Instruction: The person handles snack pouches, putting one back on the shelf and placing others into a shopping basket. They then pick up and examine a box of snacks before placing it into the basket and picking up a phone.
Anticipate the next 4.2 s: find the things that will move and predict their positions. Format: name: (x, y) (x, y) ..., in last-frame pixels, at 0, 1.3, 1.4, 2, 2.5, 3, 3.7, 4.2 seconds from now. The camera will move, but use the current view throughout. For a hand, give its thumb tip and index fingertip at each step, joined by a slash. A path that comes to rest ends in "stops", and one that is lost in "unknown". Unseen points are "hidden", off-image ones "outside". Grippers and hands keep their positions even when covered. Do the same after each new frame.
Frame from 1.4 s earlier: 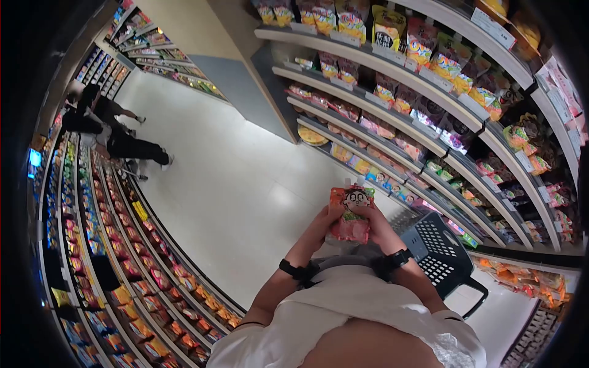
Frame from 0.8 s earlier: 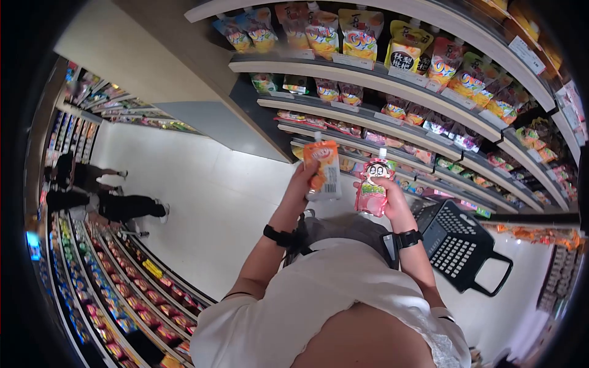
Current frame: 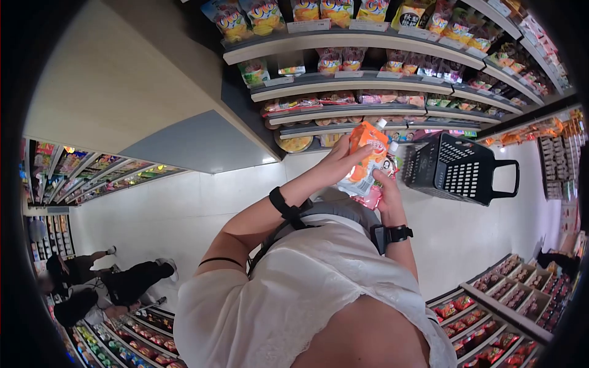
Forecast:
orange spouted jelly pouch: (363, 161) (367, 196) (364, 196) (356, 189) (346, 180) (338, 183) (309, 169) (334, 171)
pink cartoon-face jelly pouch: (379, 182) (389, 199) (386, 199) (379, 198) (371, 199) (365, 198) (358, 199) (355, 198)
left hand: (366, 143)/(362, 138) (296, 119)/(294, 99) (289, 132)/(285, 114) (291, 157)/(290, 148) (335, 157)/(343, 165) (336, 185)/(340, 172) (294, 141)/(323, 151) (322, 143)/(352, 147)
right hand: (373, 172)/(372, 156) (377, 209)/(370, 187) (375, 208)/(368, 186) (368, 201)/(361, 181) (358, 193)/(360, 177) (353, 193)/(357, 179) (351, 193)/(349, 180) (357, 188)/(350, 180)

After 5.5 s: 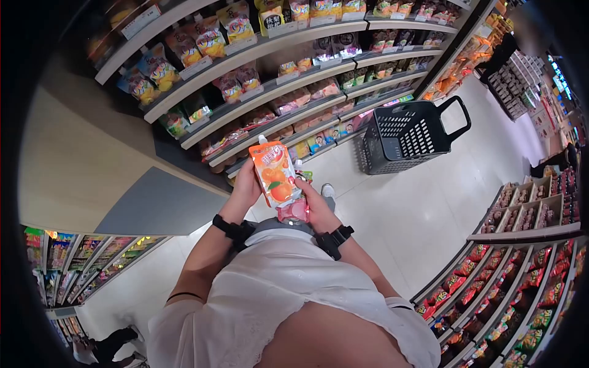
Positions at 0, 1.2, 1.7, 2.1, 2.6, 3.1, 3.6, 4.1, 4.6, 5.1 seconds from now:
orange spouted jelly pouch: (274, 172) (272, 173) (275, 176) (294, 188) (352, 236) (395, 286) (397, 302) (400, 302) (395, 292) (338, 233)
pink cartoon-face jelly pouch: (296, 200) (296, 200) (297, 201) (317, 213) (379, 251) (416, 289) (418, 301) (422, 307) (417, 298) (394, 263)
left hand: (257, 155)/(271, 151) (252, 157)/(269, 152) (252, 154)/(272, 152) (285, 175)/(291, 169) (339, 222)/(342, 216) (387, 278)/(386, 269) (389, 298)/(388, 291) (387, 297)/(386, 285) (402, 304)/(392, 291) (343, 240)/(338, 233)
right hand: (297, 179)/(286, 178) (293, 180)/(283, 178) (295, 184)/(286, 183) (315, 194)/(303, 193) (376, 238)/(362, 237) (418, 288)/(406, 279) (418, 304)/(409, 293) (421, 306)/(414, 299) (414, 301)/(407, 287) (392, 259)/(384, 250)

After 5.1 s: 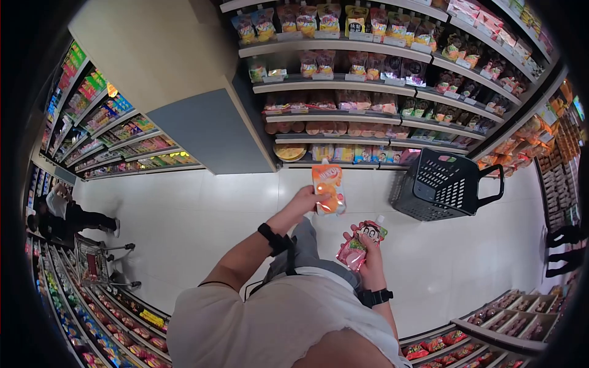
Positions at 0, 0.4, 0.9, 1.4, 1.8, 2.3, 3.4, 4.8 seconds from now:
orange spouted jelly pouch: (328, 188) (284, 78) (294, 65) stops
pink cartoon-face jelly pouch: (362, 244) (354, 168) (341, 133) (339, 96) (322, 92) (303, 91) (390, 120) (409, 135)
left hand: (329, 194)/(329, 191) (286, 81)/(283, 80) (292, 61)/(288, 63) (290, 69)/(282, 72) (300, 74)/(301, 72) (298, 74)/(302, 82) (346, 69)/(346, 71) (355, 64)/(345, 67)
right hand: (361, 236)/(359, 227) (354, 157)/(352, 154) (343, 123)/(342, 123) (352, 84)/(337, 85) (341, 77)/(316, 77) (300, 95)/(299, 93) (385, 123)/(382, 122) (405, 137)/(403, 135)

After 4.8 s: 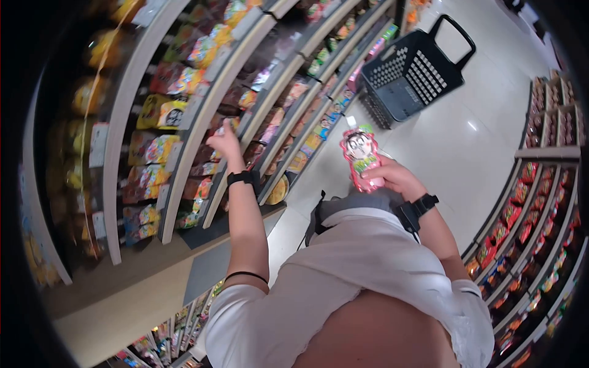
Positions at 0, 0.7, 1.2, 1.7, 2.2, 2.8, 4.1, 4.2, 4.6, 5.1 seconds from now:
pink cartoon-face jelly pouch: (363, 159) (417, 108) (419, 72) outside outside outside outside outside outside outside
left hand: (225, 120)/(222, 133) (280, 122)/(270, 124) (408, 55)/(410, 61) outside outside outside outside outside outside outside
right hand: (363, 175)/(355, 162) (422, 128)/(411, 117) (424, 84)/(410, 77) (421, 23)/(415, 24) (442, 16)/(434, 17) (449, 14)/(443, 16) (456, 15)/(448, 16) (455, 15)/(447, 17) outside outside

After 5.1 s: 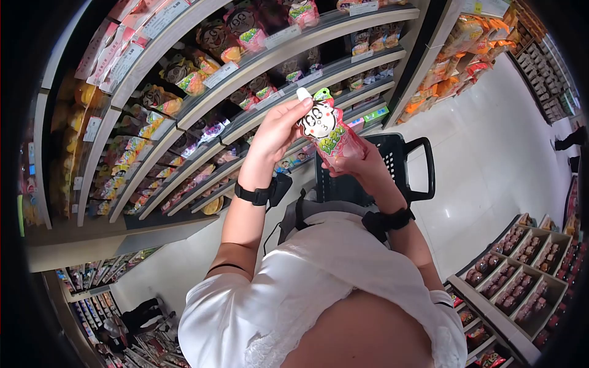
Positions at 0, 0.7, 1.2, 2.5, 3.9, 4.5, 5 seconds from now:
pink cartoon-face jelly pouch: (329, 132) (342, 132) (321, 85) outside (498, 27) (415, 2) (445, 4)
dark plastic shopping basket: (362, 175) (362, 175) (362, 175) (362, 175) (362, 175) (375, 170) (389, 172)
left hand: (308, 102)/(318, 104) (321, 106)/(324, 95) (300, 77)/(296, 68) outside (338, 17)/(338, 7) outside outside
right hand: (338, 161)/(332, 141) (342, 163)/(339, 143) (348, 163)/(354, 126) (356, 173)/(350, 161) (396, 159)/(404, 137) (435, 192)/(453, 175) (461, 192)/(467, 183)

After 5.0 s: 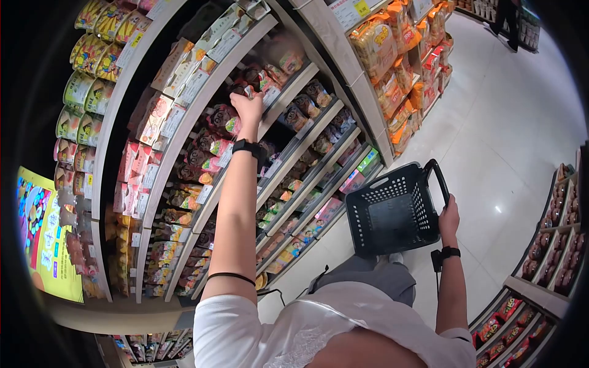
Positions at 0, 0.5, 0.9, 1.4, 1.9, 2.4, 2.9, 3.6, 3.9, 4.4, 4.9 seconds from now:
pink cartoon-face jelly pouch: (254, 92) (240, 84) (217, 84) (217, 88) (221, 84) (221, 84) (221, 84) hidden hidden hidden hidden
dark plastic shopping basket: (392, 211) (394, 210) (391, 208) (391, 207) (392, 208) (394, 207) (395, 207) (396, 209) (391, 216) (380, 215) (362, 232)
left hand: (260, 94)/(237, 93) (261, 85)/(248, 100) (268, 78)/(239, 77) (253, 84)/(242, 89) (268, 62)/(263, 59) (265, 61)/(263, 53) (267, 60)/(261, 55) (318, 237)/(315, 222) (306, 296)/(305, 290) (328, 317)/(326, 321) (317, 329)/(319, 331)
right hand: (447, 207)/(450, 195) (449, 203)/(452, 191) (448, 204)/(451, 193) (449, 205)/(451, 194) (450, 205)/(452, 195) (451, 205)/(454, 193) (449, 206)/(455, 193) (446, 203)/(452, 192) (443, 193)/(448, 196) (431, 195)/(437, 197) (404, 242)/(407, 243)

